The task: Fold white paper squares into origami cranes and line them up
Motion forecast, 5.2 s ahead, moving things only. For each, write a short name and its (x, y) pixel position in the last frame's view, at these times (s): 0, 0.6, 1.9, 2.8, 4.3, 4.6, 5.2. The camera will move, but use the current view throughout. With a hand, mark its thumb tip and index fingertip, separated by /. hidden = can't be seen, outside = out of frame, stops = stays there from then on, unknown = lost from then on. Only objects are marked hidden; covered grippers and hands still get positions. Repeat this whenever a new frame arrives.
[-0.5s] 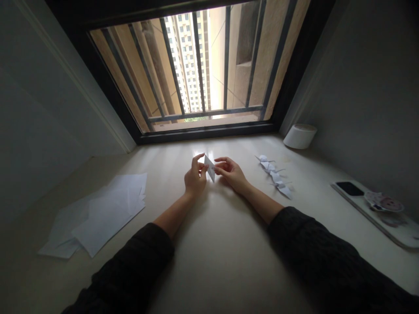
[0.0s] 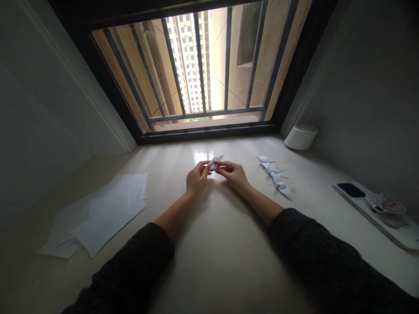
right hand: (215, 169)/(214, 163) (217, 167)/(217, 163) (221, 163)/(220, 159) (216, 169)/(215, 161) (219, 165)/(217, 165) stops

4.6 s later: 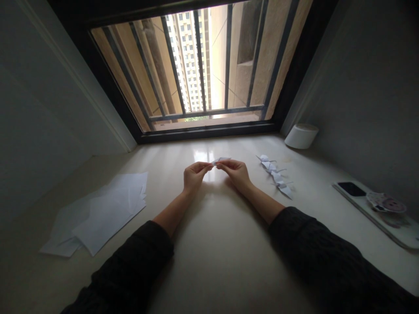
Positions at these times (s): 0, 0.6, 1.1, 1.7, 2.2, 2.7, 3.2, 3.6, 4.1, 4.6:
right hand: (218, 165)/(217, 163) (218, 165)/(219, 162) (219, 164)/(220, 161) (219, 165)/(223, 164) (219, 166)/(223, 164) (220, 164)/(225, 163) (223, 162)/(227, 163) (221, 163)/(228, 163) (222, 161)/(230, 162) (223, 162)/(228, 157)

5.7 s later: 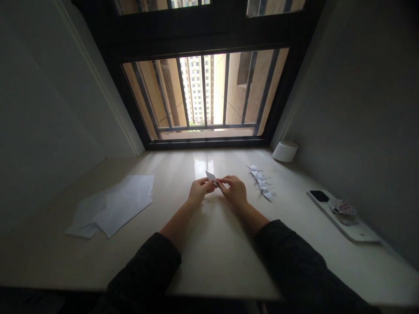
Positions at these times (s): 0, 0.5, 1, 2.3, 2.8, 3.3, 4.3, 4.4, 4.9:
white folded origami paper: (211, 177) (210, 178) (212, 177) (213, 177) (219, 173) (215, 177) (213, 180) stops
left hand: (216, 180)/(216, 181) (215, 180)/(215, 178) (214, 177)/(217, 178) (218, 182)/(218, 179) (218, 180)/(217, 179) (215, 179)/(212, 173) (213, 177)/(213, 180) stops

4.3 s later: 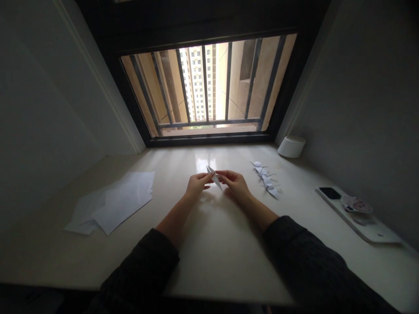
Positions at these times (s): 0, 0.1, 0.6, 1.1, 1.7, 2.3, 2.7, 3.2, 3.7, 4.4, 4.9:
right hand: (218, 177)/(216, 173) (218, 177)/(215, 172) (216, 184)/(212, 177) (217, 184)/(214, 179) (216, 183)/(215, 181) (217, 181)/(217, 182) (218, 178)/(218, 178) (221, 175)/(220, 172) (219, 175)/(219, 171) (217, 178)/(216, 176) (219, 176)/(220, 178)

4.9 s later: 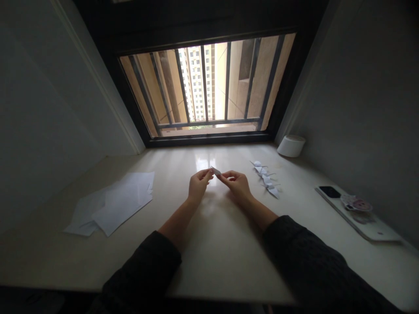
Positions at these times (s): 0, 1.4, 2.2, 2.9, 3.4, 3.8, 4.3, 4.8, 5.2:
left hand: (213, 171)/(215, 172) (218, 175)/(219, 179) (216, 174)/(217, 176) (216, 172)/(219, 174) (215, 171)/(216, 172) stops
right hand: (219, 176)/(220, 178) (215, 184)/(215, 182) (217, 181)/(216, 179) (219, 176)/(220, 175) (218, 177)/(219, 174) (219, 176)/(219, 176) (218, 177)/(219, 169) stops

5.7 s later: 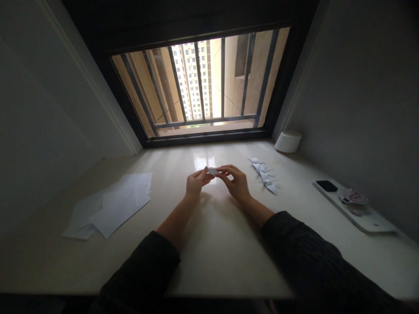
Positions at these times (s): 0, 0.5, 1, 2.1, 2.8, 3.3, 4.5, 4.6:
left hand: (209, 167)/(213, 171) (214, 172)/(215, 170) (214, 170)/(216, 168) (216, 174)/(216, 171) (216, 173)/(216, 169) (217, 175)/(214, 171) (214, 172)/(209, 170) (214, 172)/(208, 170)

